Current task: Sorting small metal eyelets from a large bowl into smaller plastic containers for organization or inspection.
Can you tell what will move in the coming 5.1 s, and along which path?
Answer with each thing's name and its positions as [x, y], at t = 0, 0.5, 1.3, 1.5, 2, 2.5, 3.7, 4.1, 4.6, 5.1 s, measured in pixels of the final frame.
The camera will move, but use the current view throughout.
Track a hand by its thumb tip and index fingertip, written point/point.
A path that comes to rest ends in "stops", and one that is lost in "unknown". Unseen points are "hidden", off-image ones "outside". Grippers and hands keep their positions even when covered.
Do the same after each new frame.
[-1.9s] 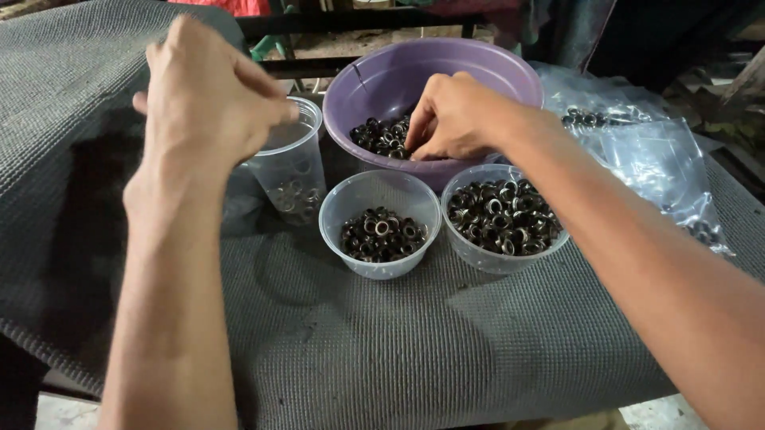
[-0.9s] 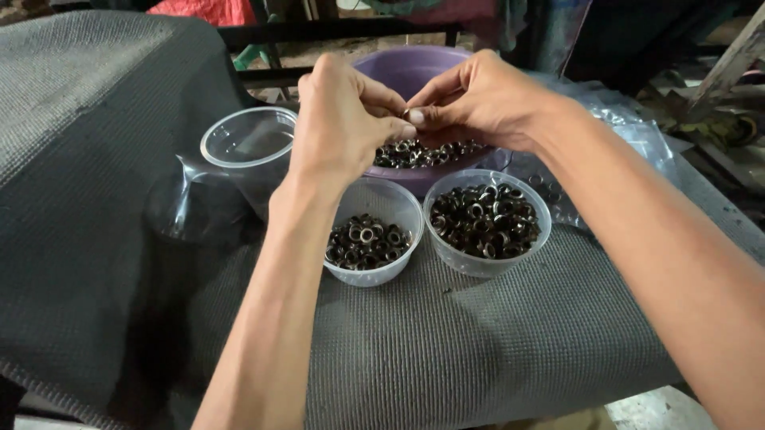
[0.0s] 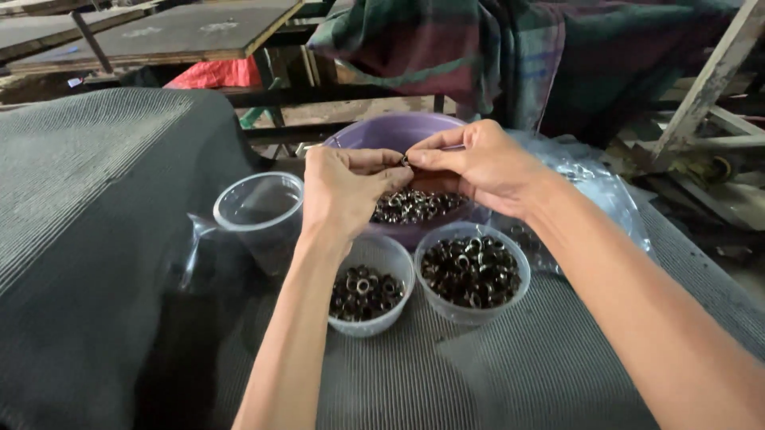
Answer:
small dark metal eyelet: [404, 160] [409, 146] [407, 154] [408, 152] [393, 149] hidden hidden hidden hidden hidden
left hand: [417, 175]/[402, 155] [406, 156]/[407, 144] [407, 158]/[409, 143] [403, 152]/[402, 141] [390, 153]/[390, 144] [398, 149]/[399, 146] [344, 174]/[348, 192] [390, 164]/[393, 152] [302, 168]/[311, 164] [324, 160]/[322, 154]
right hand: [406, 160]/[405, 156] [408, 143]/[408, 147] [413, 159]/[415, 149] [418, 154]/[416, 145] [414, 157]/[409, 141] [407, 156]/[402, 148] [400, 198]/[392, 203] [398, 163]/[399, 162] [407, 191]/[398, 185] [414, 216]/[410, 211]

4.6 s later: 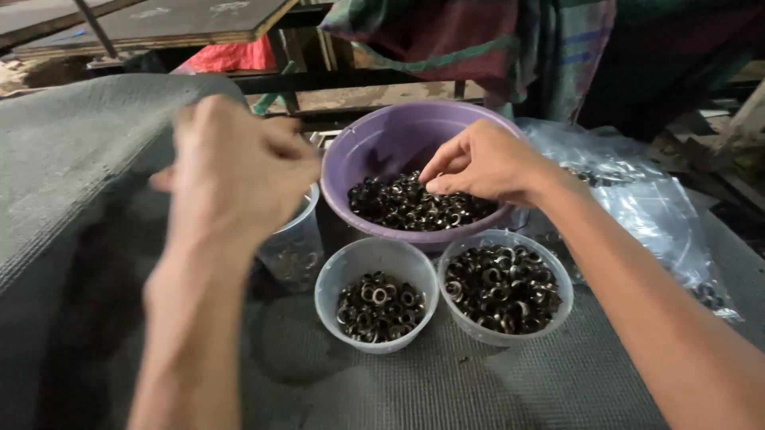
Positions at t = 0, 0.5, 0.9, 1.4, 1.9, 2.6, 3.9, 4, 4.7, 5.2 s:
small dark metal eyelet: hidden hidden [432, 150] [436, 149] [436, 153] [436, 164] [445, 166] hidden hidden hidden
left hand: [312, 170]/[321, 165] [336, 162]/[334, 154] [428, 174]/[424, 147] [417, 162]/[418, 149] [424, 160]/[418, 148] [425, 161]/[422, 148] [440, 160]/[441, 150] [438, 171]/[431, 152] [434, 162]/[442, 140] [399, 215]/[411, 190]
right hand: [429, 193]/[419, 185] [437, 222]/[432, 216] [436, 156]/[432, 151] [441, 161]/[438, 149] [441, 159]/[440, 148] [449, 172]/[441, 151] [436, 198]/[442, 153] [436, 194]/[439, 151] [435, 152]/[449, 119] [435, 220]/[430, 207]

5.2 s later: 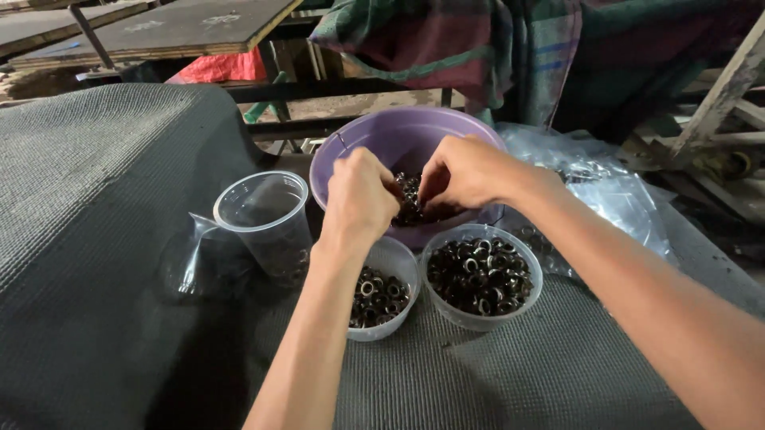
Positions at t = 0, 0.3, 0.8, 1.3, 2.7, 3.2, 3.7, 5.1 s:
small dark metal eyelet: hidden hidden hidden hidden [437, 152] [433, 150] [433, 155] [415, 167]
left hand: [387, 211]/[398, 188] [385, 213]/[390, 190] [378, 197]/[383, 188] [378, 188]/[388, 177] [408, 171]/[406, 163] [412, 163]/[412, 159] [428, 154]/[430, 176] [411, 177]/[417, 175]
right hand: [421, 216]/[415, 204] [424, 229]/[417, 219] [421, 212]/[400, 204] [423, 179]/[415, 168] [433, 168]/[424, 152] [435, 157]/[424, 147] [422, 170]/[424, 151] [420, 177]/[413, 168]

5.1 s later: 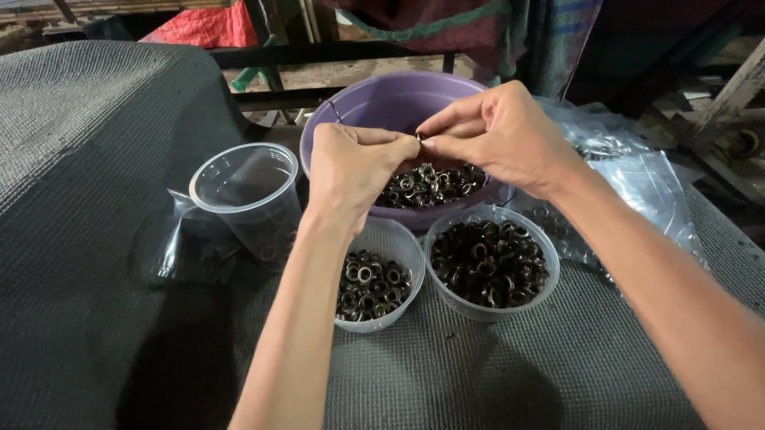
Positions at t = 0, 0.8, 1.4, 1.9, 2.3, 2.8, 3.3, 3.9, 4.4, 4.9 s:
left hand: [415, 148]/[421, 147] [409, 135]/[412, 135] [427, 139]/[430, 129] [417, 143]/[420, 123] [426, 148]/[422, 132] [423, 149]/[424, 126] [422, 162]/[427, 139] [412, 167]/[426, 146] [419, 166]/[422, 157] [378, 164]/[383, 152]
right hand: [424, 149]/[417, 138] [426, 127]/[416, 123] [427, 133]/[425, 131] [432, 124]/[423, 133] [434, 132]/[420, 142] [429, 133]/[423, 145] [424, 141]/[425, 152] [410, 145]/[431, 157] [430, 142]/[434, 153] [426, 181]/[421, 167]

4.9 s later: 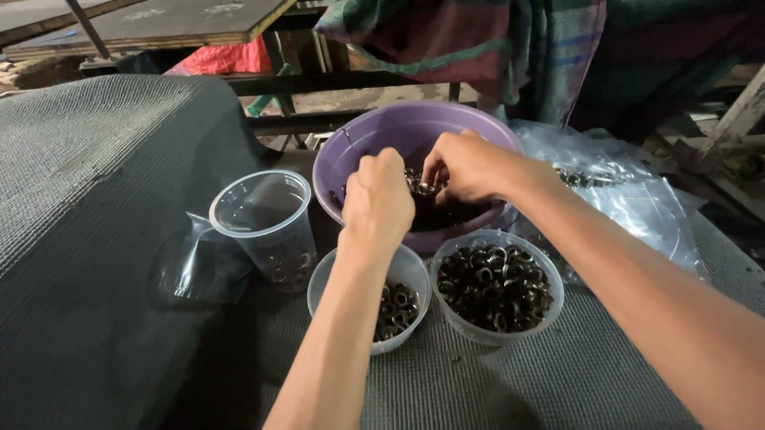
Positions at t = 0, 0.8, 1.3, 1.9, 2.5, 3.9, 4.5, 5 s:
left hand: [386, 190]/[391, 179] [401, 139]/[396, 136] [432, 156]/[421, 148] [430, 142]/[429, 153] [415, 213]/[402, 202] [390, 150]/[417, 162] [395, 162]/[423, 160] [381, 143]/[412, 155]
right hand: [433, 206]/[427, 193] [424, 147]/[425, 140] [423, 159]/[436, 143] [423, 168]/[418, 145] [441, 173]/[426, 161] [418, 154]/[416, 145] [410, 163]/[402, 154] [408, 156]/[407, 155]

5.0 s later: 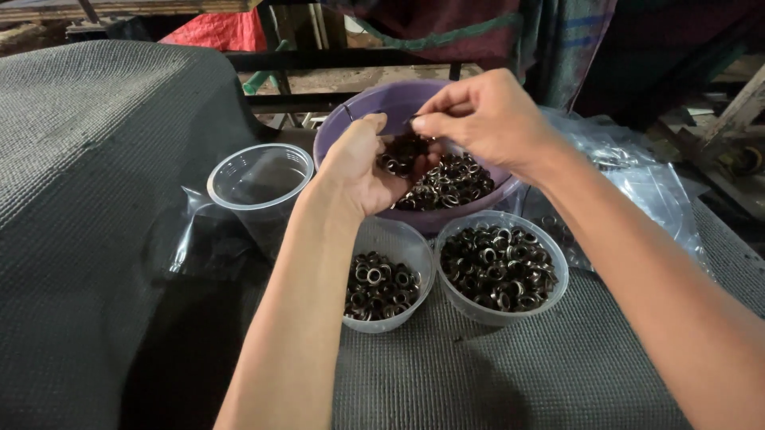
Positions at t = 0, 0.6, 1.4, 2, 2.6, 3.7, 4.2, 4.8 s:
small dark metal eyelet: [411, 122] [447, 117] [440, 128] [438, 137] hidden hidden hidden hidden
left hand: [386, 119]/[417, 133] [419, 114]/[437, 129] [429, 123]/[429, 121] [439, 131]/[434, 124] [397, 199]/[397, 161] [442, 145]/[430, 128] [429, 134]/[426, 120] [429, 130]/[432, 123]
right hand: [415, 132]/[414, 130] [451, 120]/[448, 123] [439, 136]/[440, 127] [438, 134]/[440, 126] [444, 201]/[421, 187] [444, 136]/[438, 128] [451, 133]/[447, 126] [453, 141]/[450, 125]

